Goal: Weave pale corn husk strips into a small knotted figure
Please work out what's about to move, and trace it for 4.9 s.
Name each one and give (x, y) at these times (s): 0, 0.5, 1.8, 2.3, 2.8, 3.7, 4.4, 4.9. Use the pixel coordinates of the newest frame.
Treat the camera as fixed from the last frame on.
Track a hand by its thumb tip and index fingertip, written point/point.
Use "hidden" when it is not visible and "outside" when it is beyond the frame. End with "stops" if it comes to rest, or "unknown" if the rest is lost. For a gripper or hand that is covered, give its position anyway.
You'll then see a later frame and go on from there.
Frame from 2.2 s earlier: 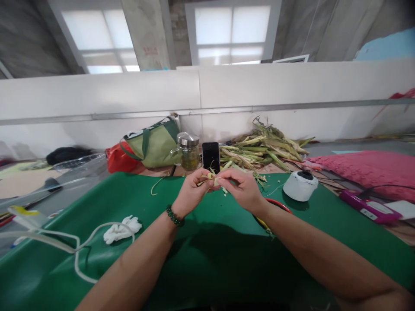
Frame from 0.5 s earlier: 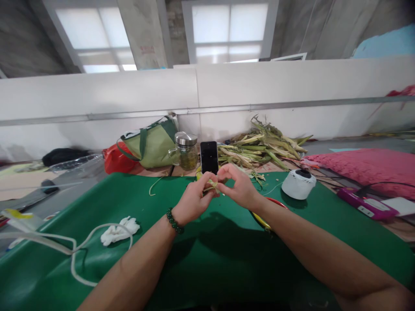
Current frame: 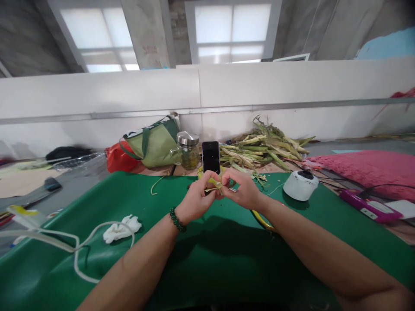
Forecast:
knotted pale corn husk strips: (217, 184) (215, 185) (223, 192) (223, 193) (223, 195) (224, 199) (214, 178) (215, 182)
left hand: (221, 191)/(219, 184) (215, 191)/(220, 167) (227, 196)/(229, 199) (232, 200)/(234, 200) (230, 200)/(227, 207) (234, 205)/(229, 209) (219, 176)/(218, 183) (222, 184)/(218, 190)
right hand: (222, 187)/(225, 189) (217, 187)/(218, 186) (226, 180)/(228, 184) (222, 187)/(224, 191) (223, 192)/(227, 195) (223, 185)/(222, 188) (214, 188)/(223, 199) (219, 183)/(227, 189)

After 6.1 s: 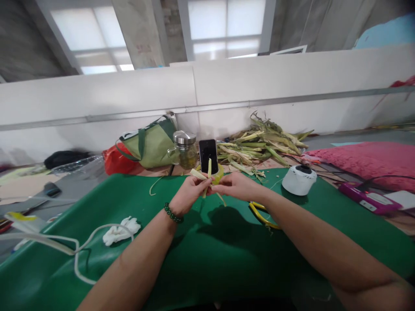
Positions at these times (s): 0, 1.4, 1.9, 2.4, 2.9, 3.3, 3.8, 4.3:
knotted pale corn husk strips: (209, 181) (214, 196) (209, 199) (218, 192) (207, 176) (209, 181) (208, 176) (210, 180)
left hand: (219, 179)/(214, 183) (221, 199)/(222, 200) (219, 198)/(218, 203) (228, 189)/(223, 195) (212, 174)/(210, 179) (214, 177)/(211, 181) (216, 175)/(214, 173) (220, 182)/(212, 189)
right hand: (212, 187)/(223, 195) (213, 193)/(213, 195) (212, 197)/(214, 203) (218, 175)/(214, 173) (220, 169)/(219, 165) (215, 179)/(214, 183) (209, 188)/(216, 191) (215, 189)/(221, 198)

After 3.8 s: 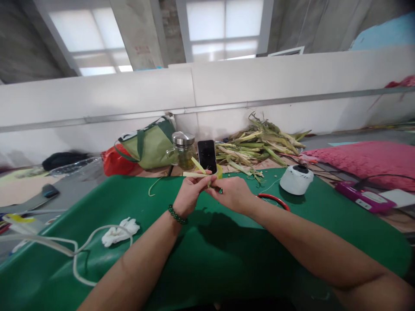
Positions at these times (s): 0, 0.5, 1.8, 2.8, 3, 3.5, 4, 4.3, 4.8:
knotted pale corn husk strips: (207, 176) (209, 181) (204, 177) (199, 175) (198, 174) (202, 174) (199, 175) (198, 176) (206, 177)
left hand: (215, 176)/(213, 174) (219, 183)/(211, 189) (208, 174)/(205, 173) (205, 173)/(203, 164) (204, 172)/(203, 164) (209, 174)/(211, 164) (207, 173)/(206, 165) (205, 172)/(205, 164) (214, 175)/(218, 182)
right hand: (208, 189)/(216, 191) (214, 190)/(220, 198) (211, 188)/(216, 191) (205, 193)/(211, 199) (206, 191)/(213, 199) (202, 183)/(206, 191) (202, 189)/(210, 203) (202, 191)/(209, 203) (209, 181)/(217, 178)

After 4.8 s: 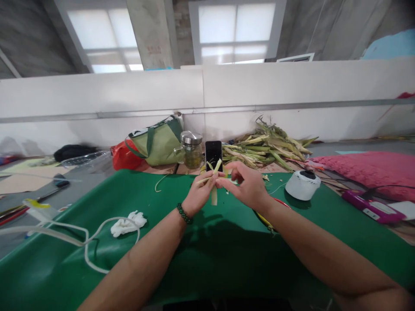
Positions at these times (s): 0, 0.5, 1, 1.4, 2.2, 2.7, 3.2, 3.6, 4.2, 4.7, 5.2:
knotted pale corn husk strips: (215, 175) (223, 182) (223, 184) (218, 180) (222, 182) (216, 177) (217, 177) (215, 178) (209, 175) (206, 175) (205, 174)
left hand: (222, 174)/(225, 181) (229, 183)/(229, 193) (230, 185)/(229, 196) (223, 176)/(226, 187) (226, 184)/(228, 192) (221, 175)/(227, 180) (221, 176)/(228, 178) (224, 178)/(226, 178) (219, 173)/(216, 170) (215, 172)/(212, 166) (213, 170)/(210, 164)
right hand: (218, 180)/(224, 177) (227, 171)/(232, 180) (229, 170)/(232, 177) (230, 162)/(229, 170) (221, 171)/(230, 183) (221, 182)/(225, 187) (221, 179)/(219, 184) (223, 176)/(224, 180) (210, 187)/(215, 199) (207, 192)/(213, 202) (206, 193)/(213, 204)

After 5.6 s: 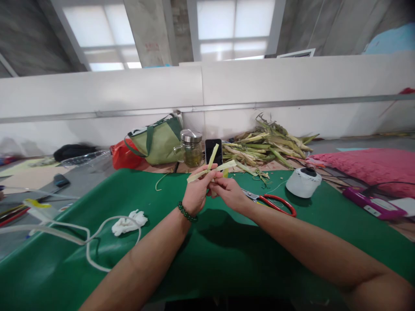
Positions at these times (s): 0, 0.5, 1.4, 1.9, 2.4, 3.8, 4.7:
knotted pale corn husk strips: (209, 172) (208, 171) (208, 172) (207, 171) (216, 176) (222, 178) (218, 177)
left hand: (218, 170)/(217, 165) (217, 172)/(215, 165) (215, 170)/(213, 163) (211, 167)/(212, 165) (222, 178)/(222, 175) (225, 180)/(223, 189) (224, 180)/(222, 179)
right hand: (207, 183)/(211, 193) (206, 187)/(213, 200) (205, 190)/(211, 202) (204, 194)/(210, 205) (222, 173)/(223, 172) (227, 180)/(224, 172) (229, 161)/(228, 168)

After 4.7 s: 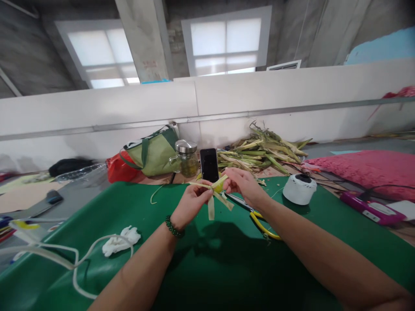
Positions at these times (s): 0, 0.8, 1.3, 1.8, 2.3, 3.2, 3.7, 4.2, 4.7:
knotted pale corn husk strips: (212, 188) (212, 185) (213, 189) (213, 192) (212, 189) (213, 189) (214, 190) (210, 179) (205, 181)
left hand: (218, 191)/(217, 190) (216, 188)/(214, 183) (212, 185)/(218, 183) (216, 194)/(216, 190) (216, 192)/(215, 189) (219, 189)/(217, 191) (216, 188)/(218, 193) (212, 178)/(213, 179) (214, 182)/(207, 179)
right hand: (222, 172)/(222, 179) (211, 193)/(214, 193) (217, 189)/(219, 186) (217, 193)/(216, 192) (220, 184)/(221, 185) (219, 196)/(218, 190) (220, 184)/(220, 179) (203, 192)/(211, 201) (208, 197)/(217, 208)

